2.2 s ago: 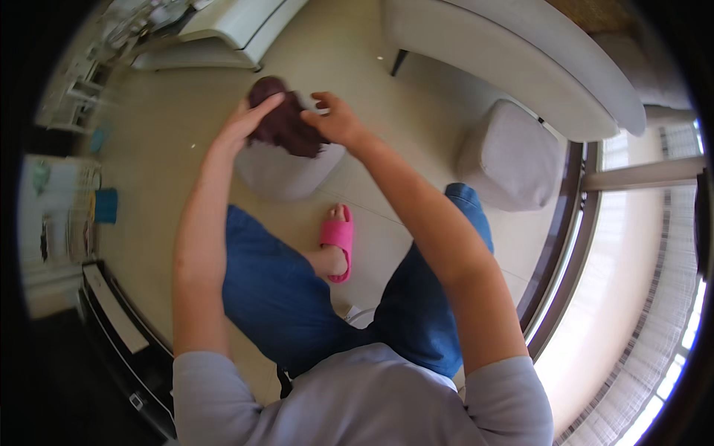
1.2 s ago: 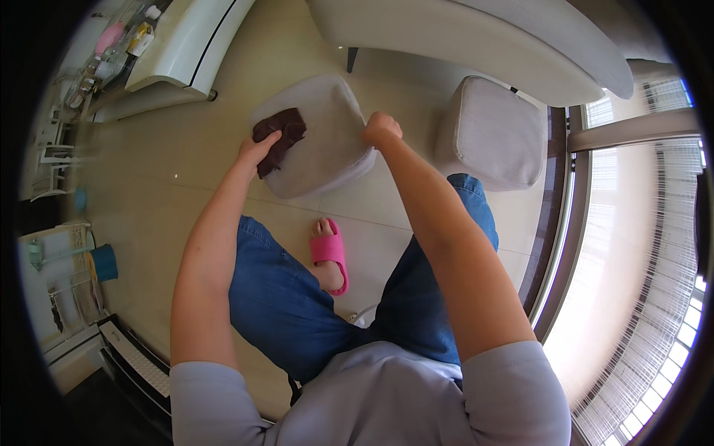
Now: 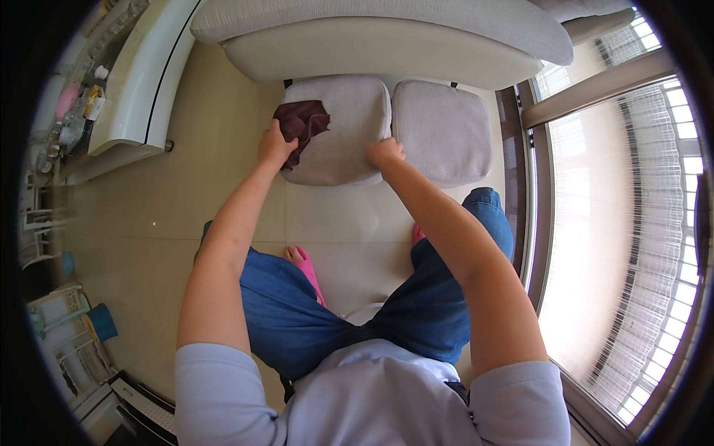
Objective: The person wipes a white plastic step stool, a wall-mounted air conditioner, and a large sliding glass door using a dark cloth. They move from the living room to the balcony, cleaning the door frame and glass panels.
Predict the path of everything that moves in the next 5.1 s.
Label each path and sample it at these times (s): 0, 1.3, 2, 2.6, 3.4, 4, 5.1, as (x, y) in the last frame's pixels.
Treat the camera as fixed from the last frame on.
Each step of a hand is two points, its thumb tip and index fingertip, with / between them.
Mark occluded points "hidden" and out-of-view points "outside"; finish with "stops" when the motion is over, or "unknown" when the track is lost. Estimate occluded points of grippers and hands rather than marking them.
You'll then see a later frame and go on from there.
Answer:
dark brown cloth: (301, 126) (309, 110) (296, 143) (288, 106) (256, 175) (88, 51) hidden
left hand: (296, 140)/(277, 124) (309, 105)/(302, 93) (272, 150)/(273, 141) (286, 107)/(279, 84) (236, 145)/(253, 155) (89, 36)/(99, 45) unknown
right hand: (375, 143)/(387, 144) (377, 170)/(389, 152) (377, 169)/(390, 150) (360, 139)/(363, 116) (269, 51)/(263, 14) (293, 101)/(300, 91) unknown

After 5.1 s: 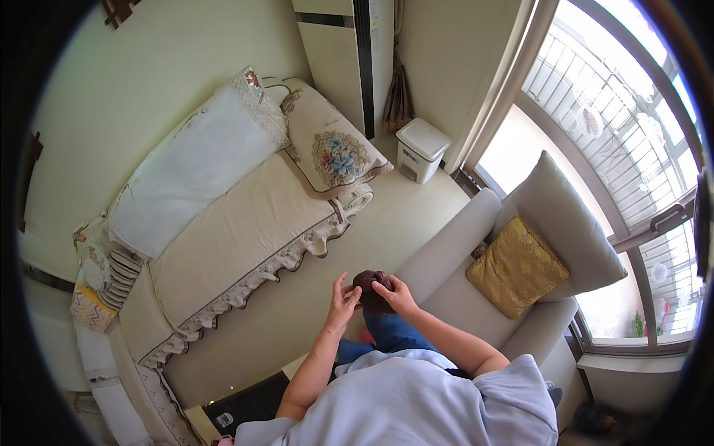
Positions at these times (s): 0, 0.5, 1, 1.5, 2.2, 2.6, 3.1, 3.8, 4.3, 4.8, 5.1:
dark brown cloth: (371, 290) (355, 213) (394, 171) (417, 150) (440, 150) (403, 134) (435, 160) (437, 143) (412, 150) (437, 176) (437, 199)
white lidded pedal bin: (421, 149) (421, 149) (421, 149) (421, 149) (421, 149) (421, 149) (421, 149) (405, 173) (405, 175) (410, 167) (419, 155)
left hand: (358, 286)/(348, 274) (347, 201)/(347, 201) (392, 158)/(393, 164) (417, 145)/(414, 147) (433, 151)/(438, 148) (402, 140)/(403, 132) (419, 147)/(416, 130) (382, 175)/(377, 163) (378, 178)/(375, 166) (383, 173)/(379, 161) (396, 161)/(391, 148)
right hand: (373, 282)/(374, 283) (362, 197)/(358, 206) (395, 162)/(391, 170) (422, 145)/(426, 151) (439, 164)/(439, 173) (435, 164)/(440, 168) (440, 154)/(446, 160) (432, 149)/(433, 140) (416, 156)/(411, 150) (440, 178)/(439, 175) (437, 194)/(435, 194)

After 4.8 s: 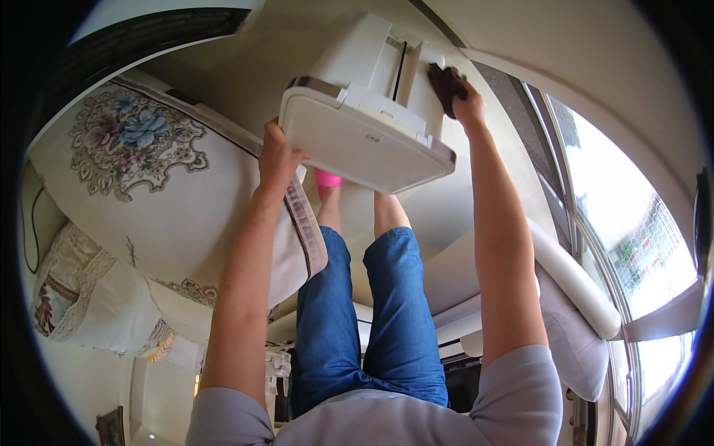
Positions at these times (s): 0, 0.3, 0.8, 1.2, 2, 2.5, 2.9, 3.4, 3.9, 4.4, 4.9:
dark brown cloth: (446, 87) (442, 167) (386, 164) (358, 140) (288, 69) (344, 199) (271, 351) hidden hidden hidden hidden
white lidded pedal bin: (370, 114) (394, 94) (417, 62) (409, 61) (416, 57) (367, 32) stops
left hand: (306, 152)/(283, 122) (326, 117)/(299, 77) (360, 71)/(321, 26) (349, 113)/(341, 104) (298, 75)/(287, 61) (337, 211)/(319, 176) (289, 406)/(244, 333) unknown
right hand: (454, 97)/(451, 79) (442, 154)/(438, 142) (403, 168)/(400, 153) (380, 141)/(369, 130) (467, 109)/(465, 117) (383, 186)/(388, 156) (270, 371)/(273, 253) unknown

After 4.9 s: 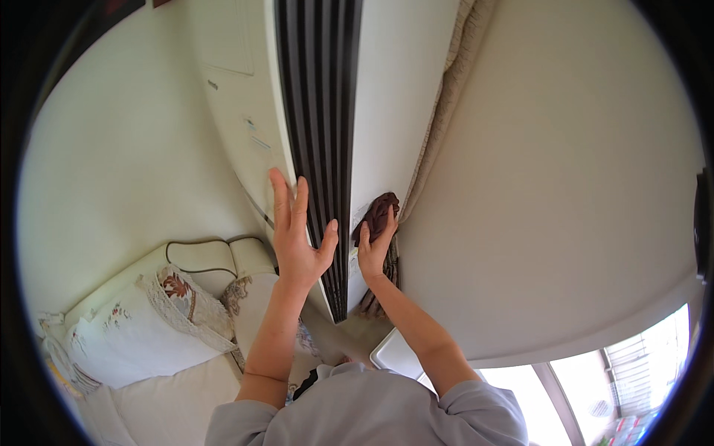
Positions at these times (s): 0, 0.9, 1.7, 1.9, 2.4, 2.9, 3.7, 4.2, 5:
dark brown cloth: (377, 219) (288, 203) (374, 6) hidden outside outside (209, 123) (237, 185) (357, 254)
left hand: (328, 219)/(303, 179) (294, 240)/(258, 195) (362, 26)/outside unknown
right hand: (369, 216)/(395, 198) (280, 232)/(296, 181) (383, 148)/(418, 91) (377, 133)/(409, 68) (255, 138)/(230, 98) (259, 129)/(253, 104) (255, 125)/(255, 90) (242, 135)/(239, 101) (363, 257)/(369, 233)

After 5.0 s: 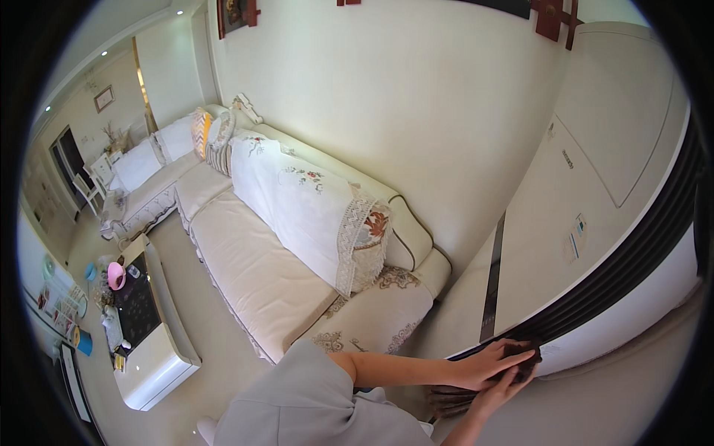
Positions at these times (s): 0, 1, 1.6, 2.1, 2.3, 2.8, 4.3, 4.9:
dark brown cloth: (517, 361) (521, 366) (496, 372) (464, 380) (449, 379) (448, 372) (480, 312) (475, 255)
left hand: (504, 384)/(532, 353) (497, 358)/(513, 319) (490, 351)/(500, 309) (447, 372)/(451, 343) (443, 366)/(450, 344) (438, 366)/(446, 345) (484, 335)/(489, 306) (485, 250)/(485, 244)
right hand: (517, 368)/(535, 358) (506, 364)/(530, 367) (480, 370)/(503, 372) (458, 377)/(472, 383) (444, 377)/(456, 383) (434, 370)/(453, 374) (476, 336)/(477, 326) (477, 338)/(477, 330)

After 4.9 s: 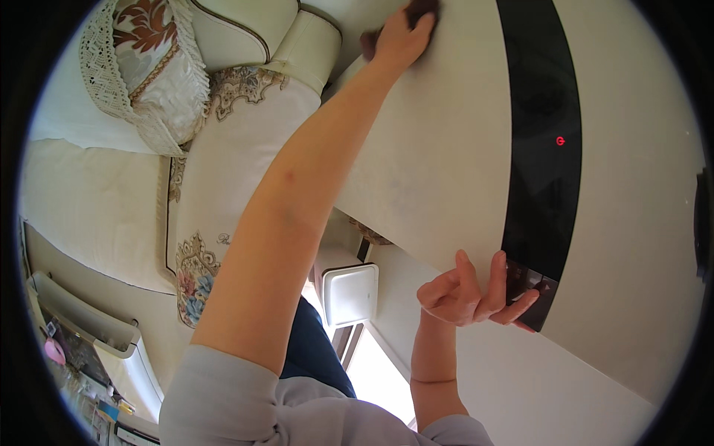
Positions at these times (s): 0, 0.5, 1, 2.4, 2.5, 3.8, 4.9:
dark brown cloth: (406, 25) (393, 160) (331, 180) (385, 61) (381, 60) (362, 298) (380, 337)
left hand: (434, 18)/(428, 6) (415, 198)/(411, 152) (343, 180)/(334, 168) (410, 61)/(396, 47) (397, 54)/(386, 41) (381, 325)/(370, 297) unknown
right hand: (463, 272)/(461, 254) (476, 282)/(475, 258) (347, 264)/(340, 257) (355, 247)/(352, 230) (353, 246)/(349, 230) (377, 301)/(371, 277) (403, 335)/(385, 312)

